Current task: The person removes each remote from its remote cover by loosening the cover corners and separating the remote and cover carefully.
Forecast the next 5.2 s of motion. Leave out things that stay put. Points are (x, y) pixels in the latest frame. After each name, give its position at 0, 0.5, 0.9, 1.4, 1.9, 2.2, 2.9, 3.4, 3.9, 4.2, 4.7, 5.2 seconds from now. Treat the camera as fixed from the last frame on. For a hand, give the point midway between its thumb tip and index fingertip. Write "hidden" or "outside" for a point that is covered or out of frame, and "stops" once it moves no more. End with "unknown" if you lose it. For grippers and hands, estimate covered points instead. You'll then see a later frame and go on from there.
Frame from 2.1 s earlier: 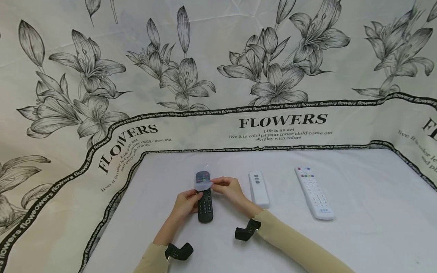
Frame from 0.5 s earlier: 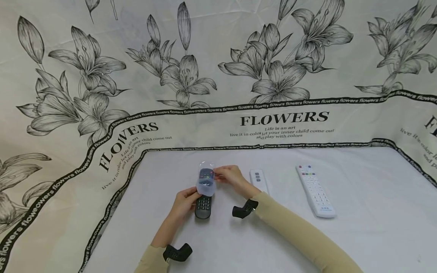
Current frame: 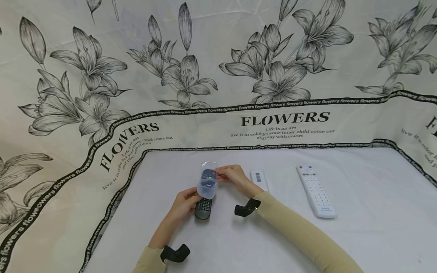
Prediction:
translucent remote cover: (208, 181) (209, 182) (209, 183) (212, 182) (211, 181) (206, 178) (208, 176) (211, 176) (212, 174) (213, 175) (213, 172) (215, 169)
right hand: (223, 170) (223, 169) (223, 168) (222, 165) (223, 163) (220, 167) (222, 166) (223, 166) (225, 165) (226, 165) (224, 163) (226, 160)

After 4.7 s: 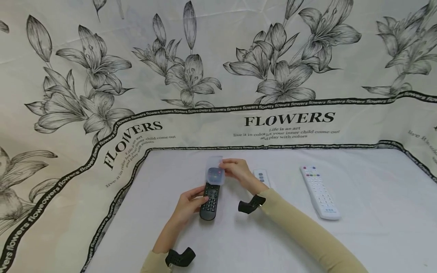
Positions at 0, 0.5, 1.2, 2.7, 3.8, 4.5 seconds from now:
black remote control: (211, 195) (213, 195) (213, 197) (207, 190) (198, 186) (196, 186)
translucent remote cover: (216, 171) (218, 169) (219, 166) (222, 169) (218, 179) (214, 184)
left hand: (214, 191) (216, 192) (216, 193) (210, 187) (201, 183) (199, 183)
right hand: (227, 163) (229, 160) (230, 156) (232, 159) (228, 170) (225, 175)

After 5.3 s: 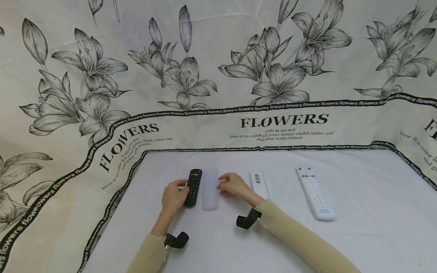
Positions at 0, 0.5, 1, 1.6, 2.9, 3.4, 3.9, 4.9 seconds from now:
left hand: (195, 183) (212, 181) (233, 187) (246, 181) (258, 181) (259, 183) (261, 182) (257, 184)
right hand: (225, 183) (233, 178) (248, 177) (271, 170) (271, 179) stops

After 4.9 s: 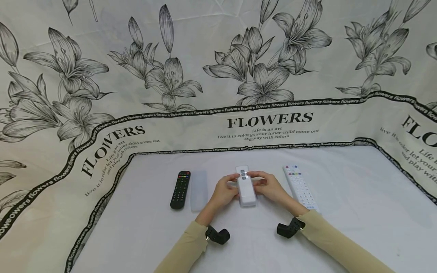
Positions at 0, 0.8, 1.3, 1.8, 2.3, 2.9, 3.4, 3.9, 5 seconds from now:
small white remote in a translucent cover: (245, 187) (246, 184) (244, 179) (242, 176) (241, 173) (242, 173) (242, 179) (242, 184) (242, 190)
left hand: (245, 183) (245, 179) (244, 175) (243, 173) (243, 172) (243, 171) (244, 174) (242, 177) (242, 182)
right hand: (258, 180) (258, 179) (256, 177) (254, 174) (254, 171) (254, 171) (255, 173) (255, 178) (254, 185)

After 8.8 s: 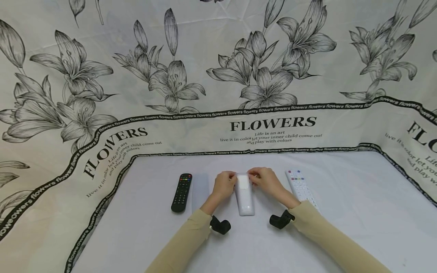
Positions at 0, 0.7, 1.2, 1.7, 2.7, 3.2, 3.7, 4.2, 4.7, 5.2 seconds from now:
left hand: (243, 175) (243, 171) (246, 169) (247, 173) (245, 183) (246, 180) (245, 181) (245, 183) stops
right hand: (255, 174) (257, 170) (258, 168) (259, 174) (261, 185) (260, 182) (259, 182) (260, 183) stops

